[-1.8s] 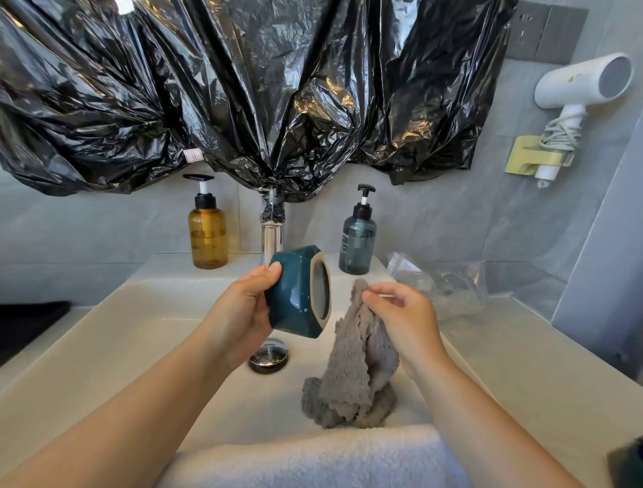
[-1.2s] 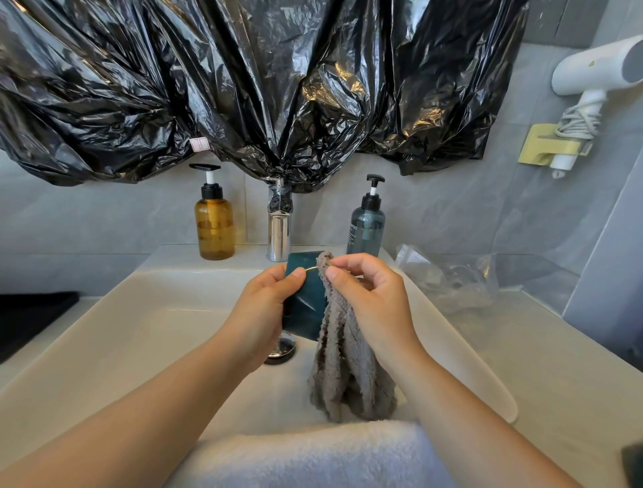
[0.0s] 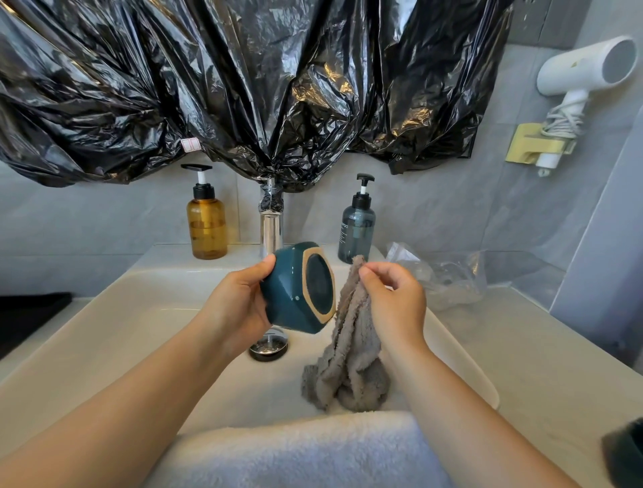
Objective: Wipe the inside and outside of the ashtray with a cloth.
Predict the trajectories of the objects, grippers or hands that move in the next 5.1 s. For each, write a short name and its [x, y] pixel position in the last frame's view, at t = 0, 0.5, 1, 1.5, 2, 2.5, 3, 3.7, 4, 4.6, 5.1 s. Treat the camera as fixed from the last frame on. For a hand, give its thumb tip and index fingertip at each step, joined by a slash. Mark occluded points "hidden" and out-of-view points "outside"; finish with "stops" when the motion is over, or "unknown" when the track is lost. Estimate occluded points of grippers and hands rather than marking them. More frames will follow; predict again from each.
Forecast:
dark teal ceramic ashtray: [299, 288] [303, 299] [291, 289] [303, 299] [291, 293] [286, 300] [287, 310] [372, 373] outside outside outside
gray cloth: [349, 354] [340, 363] [336, 364] [342, 364] [335, 362] [348, 373] [352, 372] [607, 445] outside outside outside
left hand: [277, 256]/[298, 254] [292, 264]/[311, 264] [275, 255]/[296, 254] [290, 265]/[307, 266] [282, 260]/[300, 263] [277, 266]/[286, 267] [285, 273]/[288, 278] [384, 324]/[370, 360] outside outside outside
right hand: [363, 267]/[360, 264] [337, 272]/[335, 262] [309, 298]/[306, 293] [337, 278]/[333, 276] [311, 301]/[306, 298] [345, 358]/[355, 315] [344, 357]/[360, 353] [584, 381]/[586, 359] outside outside outside

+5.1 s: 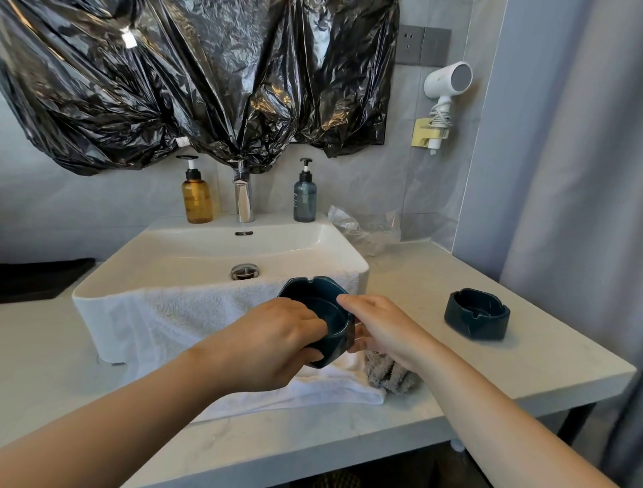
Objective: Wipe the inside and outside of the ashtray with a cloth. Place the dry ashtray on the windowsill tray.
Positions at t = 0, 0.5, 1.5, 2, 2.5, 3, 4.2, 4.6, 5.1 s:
dark teal ceramic ashtray: [318, 319] [318, 321] [185, 335] outside outside outside outside outside outside
left hand: [315, 349]/[307, 349] [273, 278]/[274, 311] [150, 312]/[164, 330] outside outside outside outside outside [2, 269]/outside
right hand: [335, 297]/[325, 317] [343, 298]/[334, 320] [276, 299]/[283, 317] [56, 283]/[67, 295] [39, 254]/[52, 262] [52, 268]/[65, 272] [62, 266]/[72, 271] [65, 268]/[73, 272] [69, 270]/[78, 274]

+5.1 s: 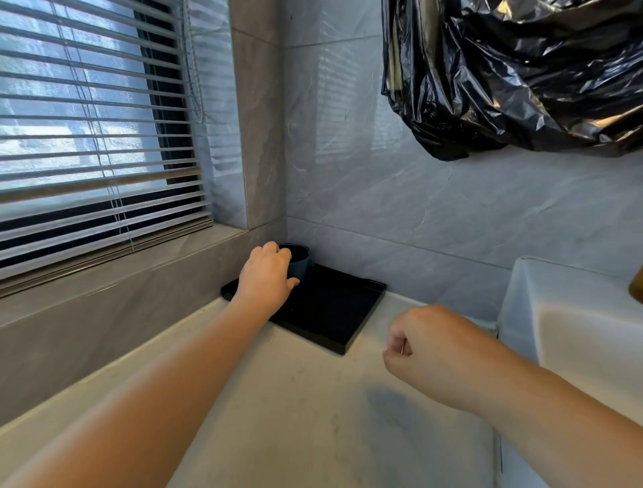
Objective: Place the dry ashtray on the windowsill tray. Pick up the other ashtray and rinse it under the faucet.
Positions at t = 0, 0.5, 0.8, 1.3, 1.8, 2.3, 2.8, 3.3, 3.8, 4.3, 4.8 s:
left hand: [297, 274]/[287, 254] [330, 353]/[326, 318] outside unknown
right hand: [392, 344]/[398, 350] [435, 297]/[443, 300] outside unknown

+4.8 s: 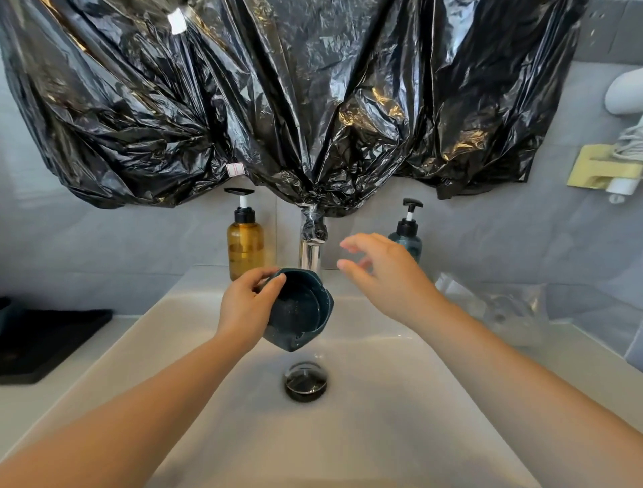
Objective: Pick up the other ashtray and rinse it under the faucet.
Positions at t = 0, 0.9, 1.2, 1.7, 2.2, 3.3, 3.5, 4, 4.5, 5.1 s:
dark teal ceramic ashtray: [295, 309] [307, 314] [310, 326] [306, 331] [310, 325] [311, 318] [310, 327] [344, 283] [351, 272] [302, 305]
chrome faucet handle: [312, 210] [310, 188] stops
left hand: [281, 271]/[282, 267] [285, 278]/[284, 275] [288, 286]/[289, 288] [290, 290]/[293, 295] [290, 287]/[294, 296] [257, 273]/[268, 292] [258, 273]/[269, 294] [259, 274]/[272, 297] [265, 275]/[276, 296] [280, 275]/[282, 284]
right hand: [339, 260]/[338, 243] [308, 182]/[315, 189] [329, 232]/[328, 232] [334, 284]/[338, 303] [327, 284]/[311, 299] [332, 286]/[320, 306] [330, 292]/[319, 313] [349, 258]/[353, 241] [351, 260]/[362, 232] [330, 277]/[321, 300]

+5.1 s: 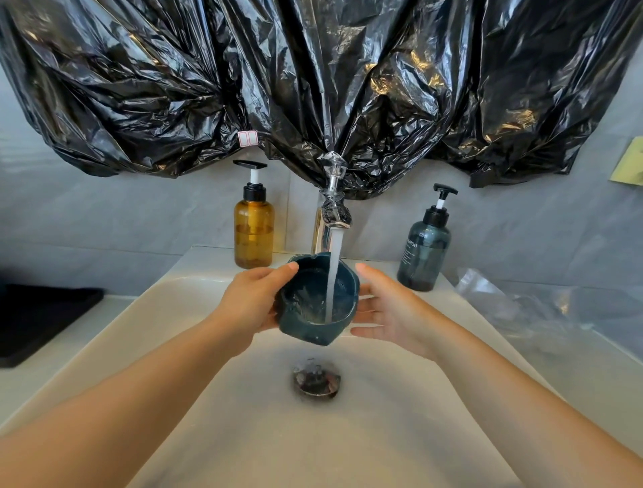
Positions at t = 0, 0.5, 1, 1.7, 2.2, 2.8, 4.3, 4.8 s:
dark teal ceramic ashtray: [318, 299] [313, 307] [313, 306] [322, 288] [309, 316] [316, 300] [316, 316] [313, 305]
left hand: [295, 264]/[295, 274] [304, 262]/[303, 277] [308, 270]/[299, 283] [319, 279]/[305, 289] [318, 275]/[301, 289] [314, 271]/[303, 283] [321, 265]/[309, 279] [306, 261]/[302, 281]
right hand: [352, 269]/[339, 294] [344, 289]/[325, 303] [351, 273]/[335, 289] [351, 284]/[330, 288] [334, 292]/[324, 274] [343, 290]/[326, 298] [342, 289]/[324, 292] [342, 280]/[322, 296]

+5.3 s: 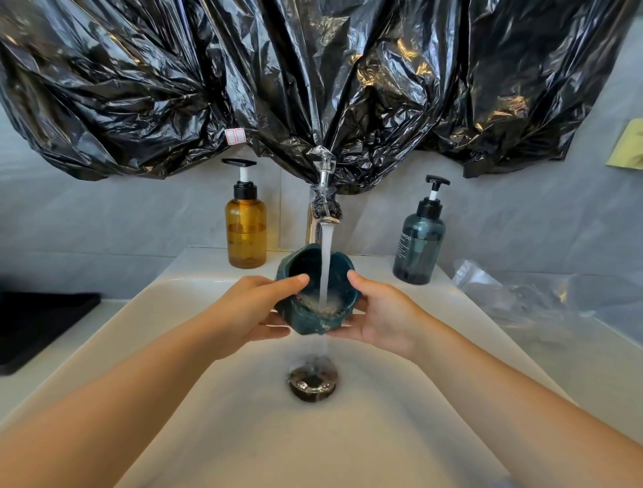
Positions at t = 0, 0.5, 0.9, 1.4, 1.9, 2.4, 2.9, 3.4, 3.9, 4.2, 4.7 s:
dark teal ceramic ashtray: [316, 289] [315, 299] [347, 304] [352, 285] [329, 297] [333, 302] [328, 305] [323, 308] [314, 306] [318, 304] [314, 309]
left hand: [308, 276]/[299, 290] [300, 261]/[291, 271] [328, 319]/[319, 292] [314, 327]/[313, 304] [320, 327]/[320, 311] [320, 315]/[319, 318] [320, 303]/[325, 310] [311, 291]/[322, 301] [306, 284]/[318, 294] [306, 275]/[319, 281] [305, 272]/[317, 279]
right hand: [341, 278]/[325, 283] [340, 277]/[321, 291] [335, 261]/[350, 280] [339, 253]/[366, 254] [346, 260]/[337, 276] [346, 262]/[337, 287] [340, 265]/[325, 290] [346, 262]/[325, 300] [338, 263]/[323, 294] [324, 262]/[322, 280] [328, 262]/[319, 287]

